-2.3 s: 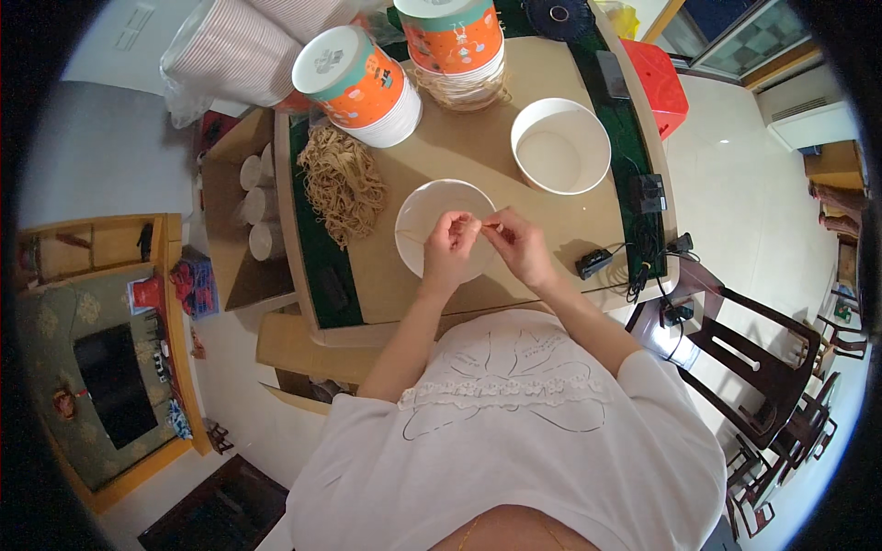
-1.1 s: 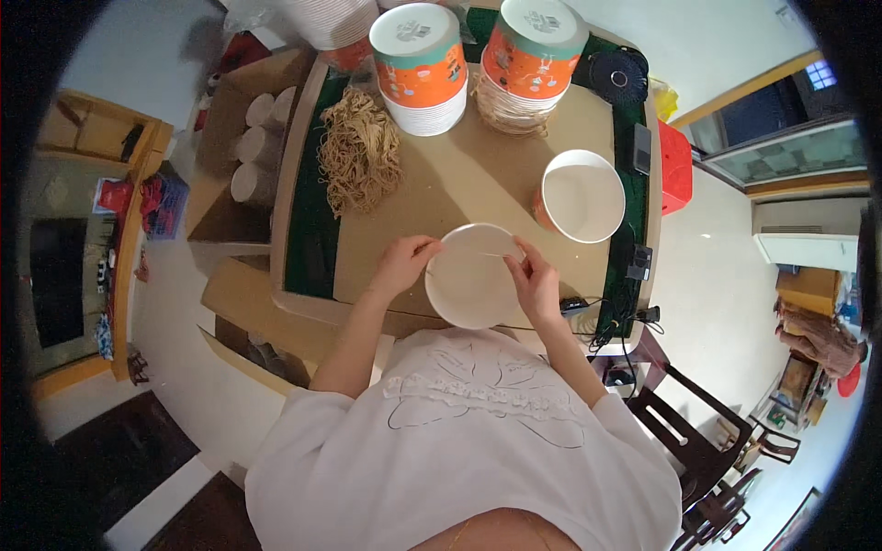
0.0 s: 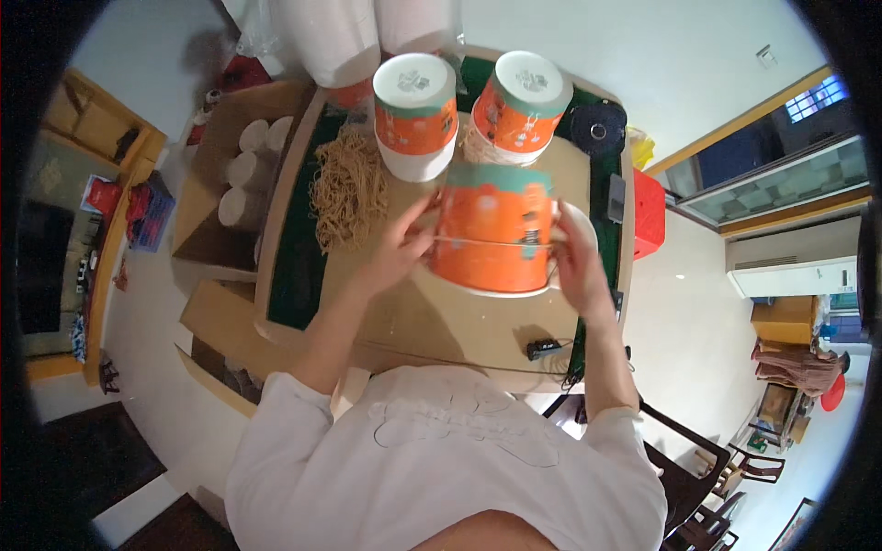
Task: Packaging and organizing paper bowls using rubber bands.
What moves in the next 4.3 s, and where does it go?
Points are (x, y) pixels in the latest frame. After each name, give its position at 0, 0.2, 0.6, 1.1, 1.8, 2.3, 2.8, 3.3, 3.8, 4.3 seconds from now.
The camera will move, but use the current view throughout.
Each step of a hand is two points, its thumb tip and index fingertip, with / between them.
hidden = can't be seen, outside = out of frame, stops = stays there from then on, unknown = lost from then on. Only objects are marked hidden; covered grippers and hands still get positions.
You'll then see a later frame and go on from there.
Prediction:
orange and teal paper bowl: (495, 227) (557, 95) (534, 93) (523, 107) stops
orange and teal paper bowl: (579, 231) (579, 231) (579, 231) (507, 258) (467, 258) (468, 258) (468, 258) (468, 258) (463, 258) (435, 256)
tan string band: (493, 242) (524, 137) (517, 145) hidden hidden hidden hidden hidden hidden hidden
tan string band: hidden hidden hidden hidden (356, 209) (439, 330) (478, 316) (507, 300) (505, 304) (528, 289)
left hand: (431, 232)/(434, 201) (490, 119)/(500, 63) (493, 144)/(498, 92) (376, 266)/(374, 265) (353, 188)/(353, 188) (406, 357)/(403, 354) (422, 331)/(423, 326) (506, 274)/(495, 279) (496, 260)/(493, 265) (479, 276)/(475, 254)
right hand: (552, 245)/(551, 209) (611, 122)/(601, 96) (591, 112)/(590, 92) (553, 259)/(551, 243) (517, 285)/(512, 274) (497, 263)/(488, 283) (539, 276)/(531, 285) (504, 291)/(508, 284) (512, 265)/(510, 265) (483, 267)/(482, 264)

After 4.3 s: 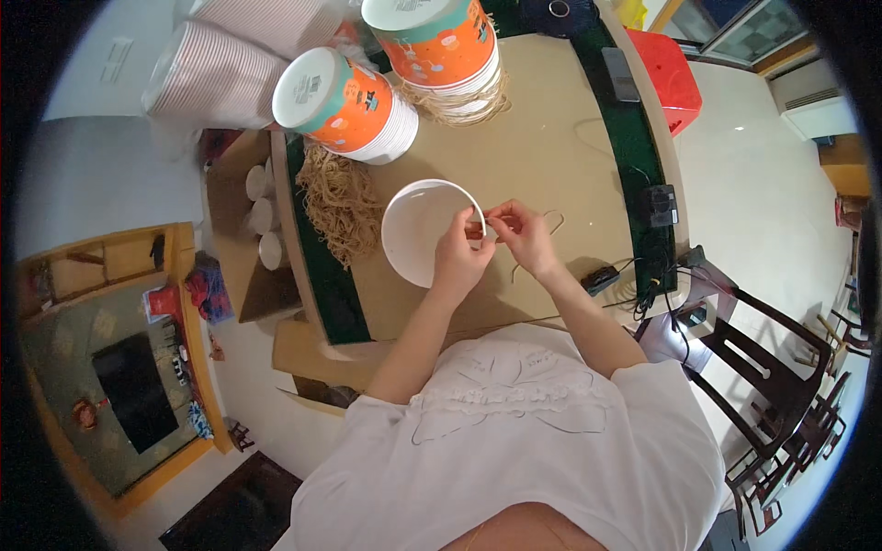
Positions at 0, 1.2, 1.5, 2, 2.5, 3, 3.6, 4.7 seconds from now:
orange and teal paper bowl: (433, 233) (445, 242) (461, 242) (457, 247) (458, 237) (462, 239) stops
tan string band: (551, 225) (545, 222) (504, 266) (486, 243) (490, 243) (495, 259) (490, 271) (495, 247)
left hand: (488, 234)/(476, 210) (491, 241)/(492, 242) (485, 235)/(487, 237) (486, 243)/(481, 244) (505, 253)/(499, 249) (493, 239)/(501, 242) (494, 242)/(501, 239) (488, 238)/(491, 238)
right hand: (492, 220)/(491, 216) (505, 243)/(507, 234) (483, 291)/(478, 282) (497, 243)/(495, 235) (499, 238)/(499, 234) (508, 248)/(506, 242) (508, 248)/(500, 236) (503, 248)/(506, 240)

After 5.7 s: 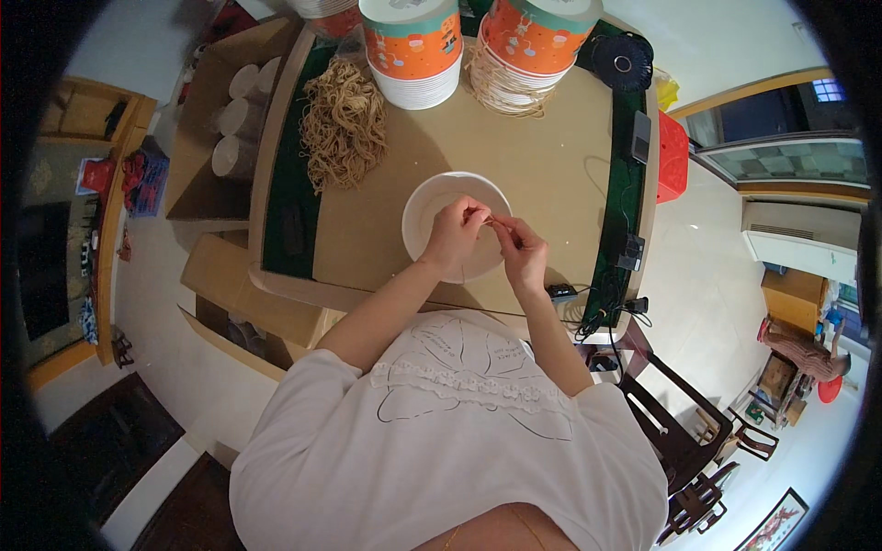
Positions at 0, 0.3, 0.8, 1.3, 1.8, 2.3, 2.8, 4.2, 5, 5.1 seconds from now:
orange and teal paper bowl: (456, 226) (456, 229) (460, 231) (459, 231) (476, 249) (519, 216) (519, 206) stops
tan string band: (487, 223) (484, 223) (498, 249) (490, 251) (442, 195) (443, 197) (445, 216) (450, 198) stops
left hand: (484, 212)/(485, 213) (481, 209)/(483, 216) (490, 257)/(486, 258) (470, 263)/(467, 266) (392, 190)/(392, 193) (393, 228)/(395, 235) (432, 234)/(438, 238) (512, 273)/(513, 261) (503, 244)/(492, 263) (506, 246)/(492, 264)
right hand: (497, 227)/(495, 221) (495, 227)/(496, 219) (505, 249)/(504, 242) (509, 250)/(509, 243) (509, 213)/(510, 197) (510, 169)/(500, 160) (484, 292)/(471, 289) (505, 286)/(541, 217) (515, 264)/(517, 263) (514, 264)/(516, 263)

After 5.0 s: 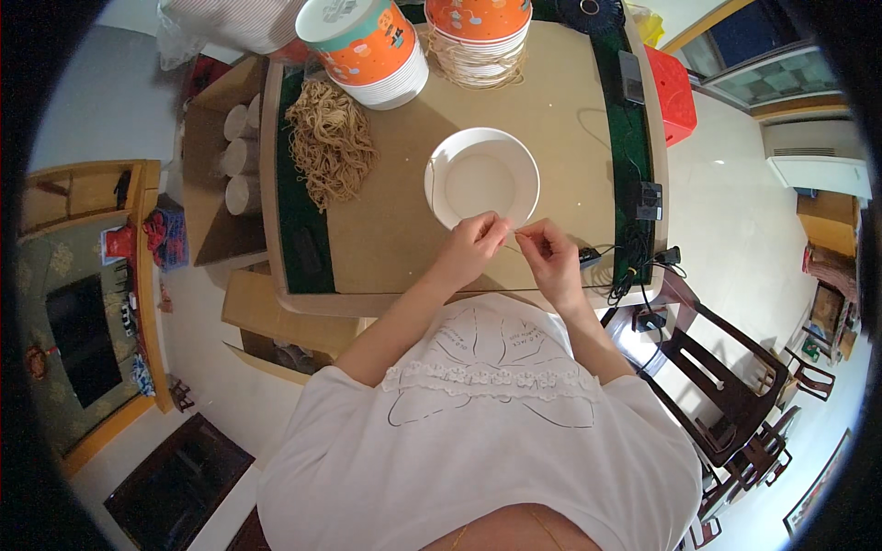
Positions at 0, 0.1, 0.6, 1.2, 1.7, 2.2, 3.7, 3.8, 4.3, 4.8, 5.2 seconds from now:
orange and teal paper bowl: (482, 182) (482, 182) (482, 182) (476, 180) (475, 178) (475, 188) (468, 217) (470, 213) (459, 213) (456, 213) (451, 212)
tan string band: (436, 190) (436, 189) (435, 190) (439, 197) (438, 196) (459, 170) (517, 237) (485, 246) (506, 238) (434, 210) (435, 209)
left hand: (503, 221)/(497, 242) (507, 222)/(497, 244) (510, 226)/(503, 239) (515, 214)/(518, 206) (518, 209)/(518, 211) (514, 202)/(511, 205) (416, 211)/(445, 174) (468, 262)/(494, 223) (445, 221)/(448, 199) (507, 230)/(499, 229) (503, 230)/(497, 231)
right hand: (520, 238)/(523, 237) (519, 239)/(522, 238) (520, 235)/(521, 235) (538, 217)/(536, 219) (535, 217)/(534, 215) (522, 225)/(518, 220) (522, 208)/(525, 207) (521, 207)/(525, 207) (521, 221)/(523, 217) stops

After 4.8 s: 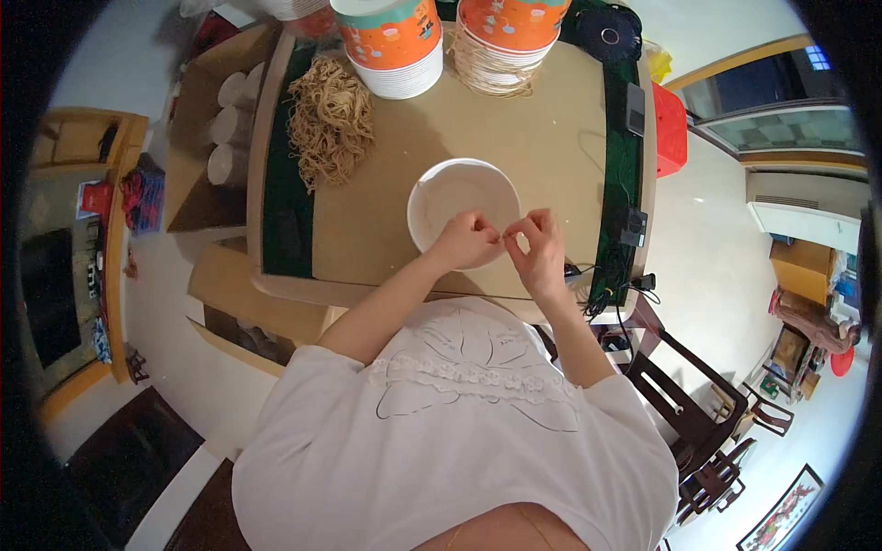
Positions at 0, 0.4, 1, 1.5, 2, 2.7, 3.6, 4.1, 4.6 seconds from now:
left hand: (496, 237)/(488, 235) (495, 236)/(488, 236) (503, 236)/(498, 232) (495, 223)/(502, 229) (497, 225)/(502, 223) (496, 225)/(496, 225) stops

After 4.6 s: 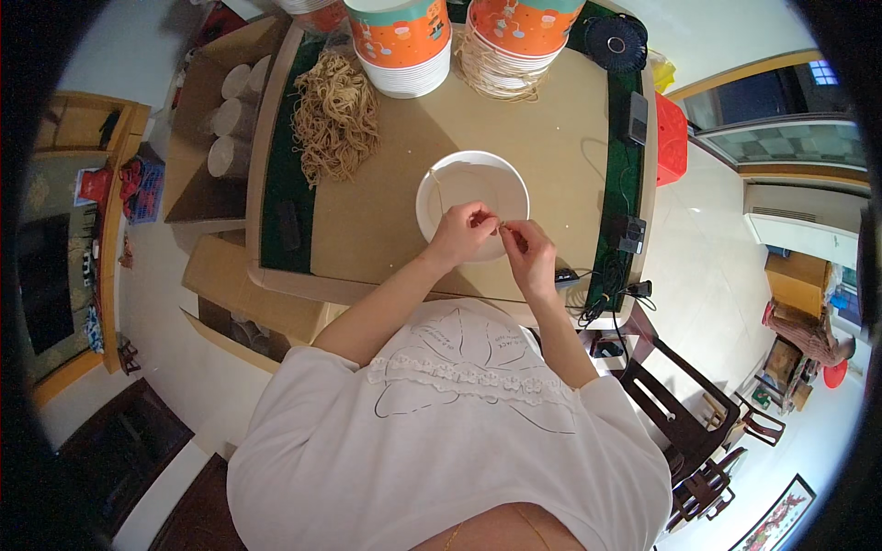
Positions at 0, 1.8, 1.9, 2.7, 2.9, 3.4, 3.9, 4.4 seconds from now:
orange and teal paper bowl: (473, 205) (466, 210) (465, 212) (472, 242) (471, 258) (472, 265) outside outside
tan string band: (440, 194) (503, 234) (505, 236) (475, 215) (474, 214) (483, 149) (498, 42) (517, 27)
left hand: (494, 221)/(494, 223) (495, 235)/(491, 233) (495, 238)/(493, 236) (430, 212)/(425, 207) (429, 213)/(424, 215) (430, 245)/(432, 253) (482, 15)/outside (405, 55)/(405, 22)
right hand: (506, 232)/(508, 228) (517, 237)/(520, 233) (516, 243)/(520, 238) (517, 224)/(519, 209) (515, 223)/(516, 219) (515, 241)/(506, 246) (652, 54)/outside (651, 18)/outside

